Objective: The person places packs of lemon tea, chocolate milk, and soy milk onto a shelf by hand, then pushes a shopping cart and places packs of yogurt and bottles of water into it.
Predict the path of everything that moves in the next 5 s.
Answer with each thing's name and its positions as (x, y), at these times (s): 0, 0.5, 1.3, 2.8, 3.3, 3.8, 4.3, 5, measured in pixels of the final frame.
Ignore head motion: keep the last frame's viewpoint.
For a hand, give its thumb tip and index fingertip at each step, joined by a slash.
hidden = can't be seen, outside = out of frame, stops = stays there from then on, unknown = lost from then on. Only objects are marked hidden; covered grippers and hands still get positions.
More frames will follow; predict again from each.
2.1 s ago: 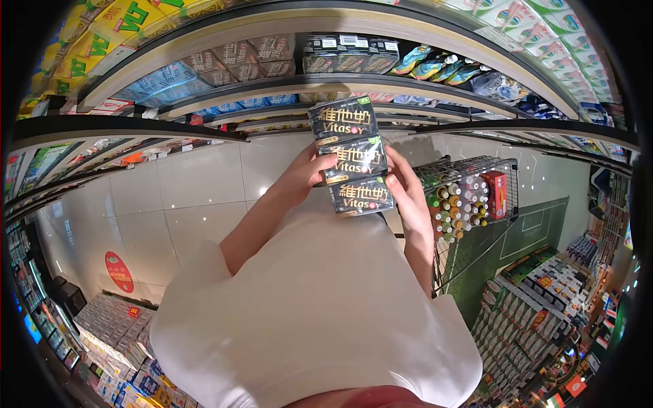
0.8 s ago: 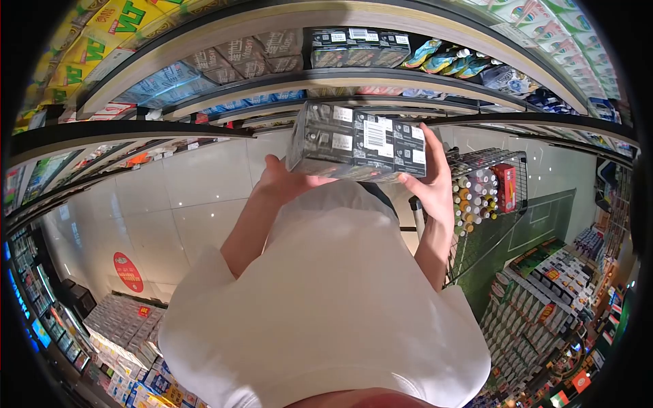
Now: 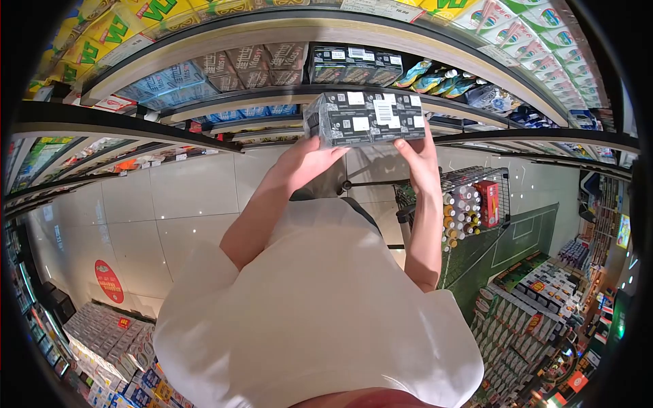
black Vitasoy soy milk multipack: (367, 118) (376, 70) (377, 65) (357, 62) stops
wire shopping cart: (465, 212) (465, 212) (465, 212) (493, 267) (497, 287) (498, 282) (499, 284) (493, 264)
left hand: (312, 125)/(345, 116) (330, 85)/(357, 84) (323, 51)/(349, 60) (422, 219)/(425, 206) (417, 208)/(415, 199) (416, 208)/(411, 201) (416, 209)/(410, 201) (415, 230)/(409, 221)
right hand: (392, 141)/(411, 109) (428, 71)/(428, 63) (425, 46)/(422, 40) (432, 287)/(449, 284) (416, 312)/(418, 311) (414, 312)/(414, 307) (415, 314)/(414, 307) (412, 318)/(417, 306)

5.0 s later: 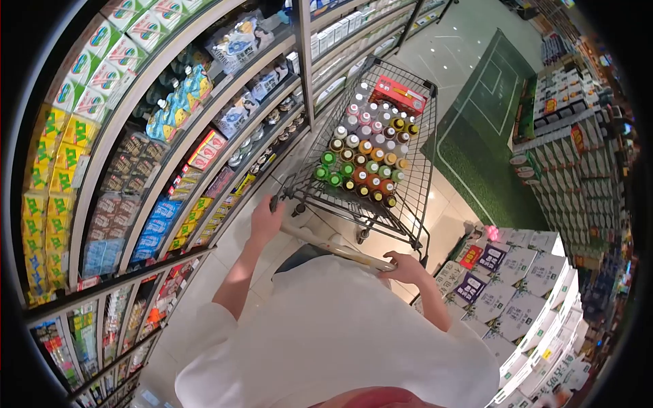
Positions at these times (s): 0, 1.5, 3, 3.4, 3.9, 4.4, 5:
wire shopping cart: (369, 151) (412, 165) (404, 269) (414, 269) (413, 284) (405, 308) (394, 311)
left hand: (282, 203)/(275, 202) (325, 215)/(318, 216) (379, 313)/(372, 303) (407, 324)/(414, 307) (420, 329)/(422, 311) (424, 330)/(423, 315) (438, 307)/(432, 300)
right hand: (380, 276)/(387, 257) (431, 257)/(431, 247) (465, 280)/(470, 273) (478, 272)/(480, 265) (477, 258)/(479, 252) (468, 246)/(468, 244) (452, 210)/(450, 207)

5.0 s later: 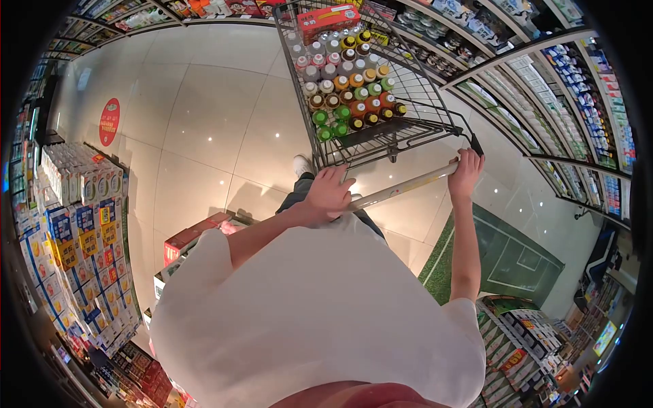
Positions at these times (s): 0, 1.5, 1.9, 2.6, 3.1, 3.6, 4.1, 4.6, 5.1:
wire shopping cart: (349, 90) (352, 66) (361, 46) (382, 33) (372, 33) (341, 35) (299, 33) (278, 33) (261, 15)
left hand: (346, 192)/(353, 179) (422, 152)/(417, 139) (426, 122)/(420, 112) (401, 115)/(397, 118) (386, 120)/(382, 123) (381, 110)/(377, 114) (358, 99)/(355, 103) (338, 83)/(335, 87) (313, 66)/(311, 70)
right hand: (457, 159)/(460, 151) (481, 82)/(480, 76) (472, 58)/(469, 48) (453, 54)/(451, 44) (443, 62)/(440, 49) (428, 51)/(425, 40) (415, 46)/(403, 37) (394, 35)/(384, 30) (371, 21)/(366, 19)

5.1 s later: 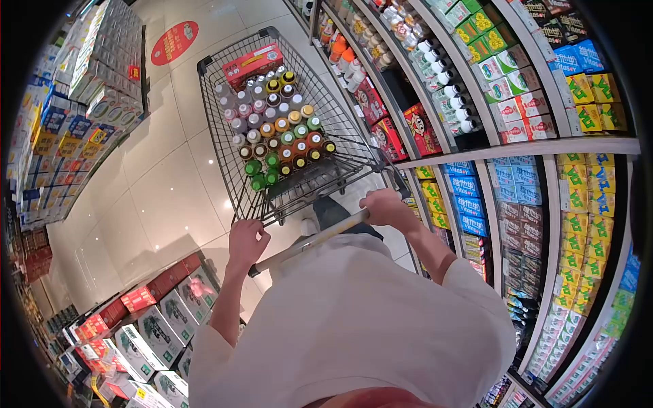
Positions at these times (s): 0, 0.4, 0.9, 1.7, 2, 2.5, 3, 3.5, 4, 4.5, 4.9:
wire shopping cart: (278, 126) (283, 103) (285, 110) (283, 113) (279, 111) (277, 105) (277, 109) (279, 112) (282, 110) (278, 107) (275, 97)
four-pack of white and green AD milk bottles: (456, 110) (456, 110) (456, 110) (450, 104) (446, 95) (451, 104) (451, 104) (452, 104) (454, 108) (455, 113) (454, 115)
left hand: (265, 233)/(261, 234) (254, 206)/(251, 203) (233, 187)/(228, 182) (232, 189)/(227, 184) (232, 189)/(227, 184) (226, 188)/(222, 187) (224, 188)/(223, 189) (224, 187)/(222, 189) (225, 188)/(223, 188) (224, 185)/(222, 185) (218, 175)/(218, 175)
right hand: (369, 216)/(368, 209) (361, 196)/(357, 179) (451, 118)/(462, 103) (453, 116)/(462, 115) (447, 110)/(461, 102) (349, 117)/(352, 103) (346, 118)/(348, 103) (455, 112)/(467, 112) (458, 130)/(462, 126) (456, 129)/(459, 129) (459, 130)/(464, 126)

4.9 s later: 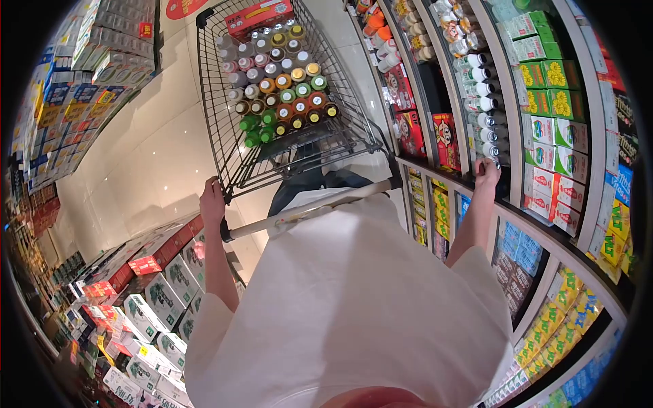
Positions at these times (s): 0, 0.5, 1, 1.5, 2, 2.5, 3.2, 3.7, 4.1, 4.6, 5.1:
wire shopping cart: (281, 96) (268, 58) (266, 16) (271, 13) (273, 24) stops
four-pack of white and green AD milk bottles: (485, 141) (488, 138) (485, 130) (483, 126) (486, 114) (490, 109) (485, 87) (482, 138) (494, 144) (489, 139) (485, 137)
left hand: (215, 181)/(216, 178) (199, 146)/(201, 144) (300, 93)/(305, 80) (323, 88)/(308, 86) (468, 96)/(459, 84) (486, 86)/(478, 82) (483, 73)/(473, 61) (462, 128)/(463, 112) (486, 131)/(488, 114) (478, 138)/(482, 130) (421, 52)/(420, 45)
right hand: (485, 157)/(491, 153) (488, 157)/(497, 160) (485, 154)/(495, 158) (492, 150)/(484, 155) (495, 137)/(487, 142) (488, 135)/(494, 132) (495, 112)/(495, 112) (476, 164)/(489, 167) (487, 166)/(496, 171) (482, 163)/(484, 163) (484, 161)/(485, 165)

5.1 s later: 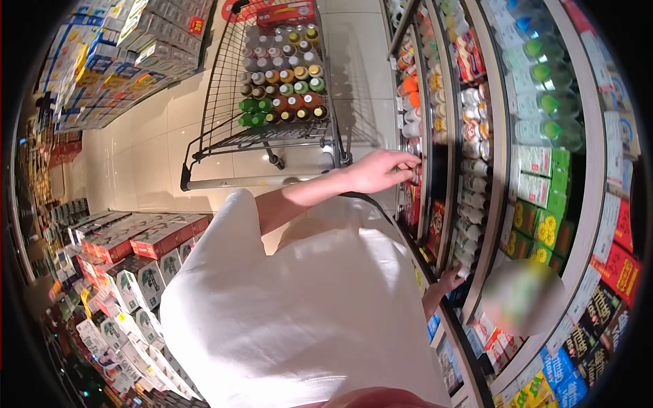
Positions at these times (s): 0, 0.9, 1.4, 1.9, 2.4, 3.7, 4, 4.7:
wire shopping cart: (278, 90) (265, 74) (272, 70) (268, 72) (278, 74) stops
four-pack of white and green AD milk bottles: (467, 243) (462, 195) stops
four-pack of white and green AD milk bottles: (290, 29) (278, 26) (294, 29) (275, 16) (264, 47) (427, 294) (441, 314) (456, 294)
left hand: (410, 174)/(416, 161) (269, 42)/(267, 36) (283, 37)/(282, 34) (263, 22)/(263, 18) (255, 47)/(263, 35) (422, 225)/(423, 229) (412, 215)/(411, 216) (387, 206)/(393, 203)
right hand: (459, 263)/(460, 266) (335, 156)/(340, 151) (338, 168)/(342, 168) (338, 164)/(340, 163) (362, 143)/(357, 138) (399, 295)/(391, 282) (415, 294)/(412, 286) (456, 288)/(453, 290)

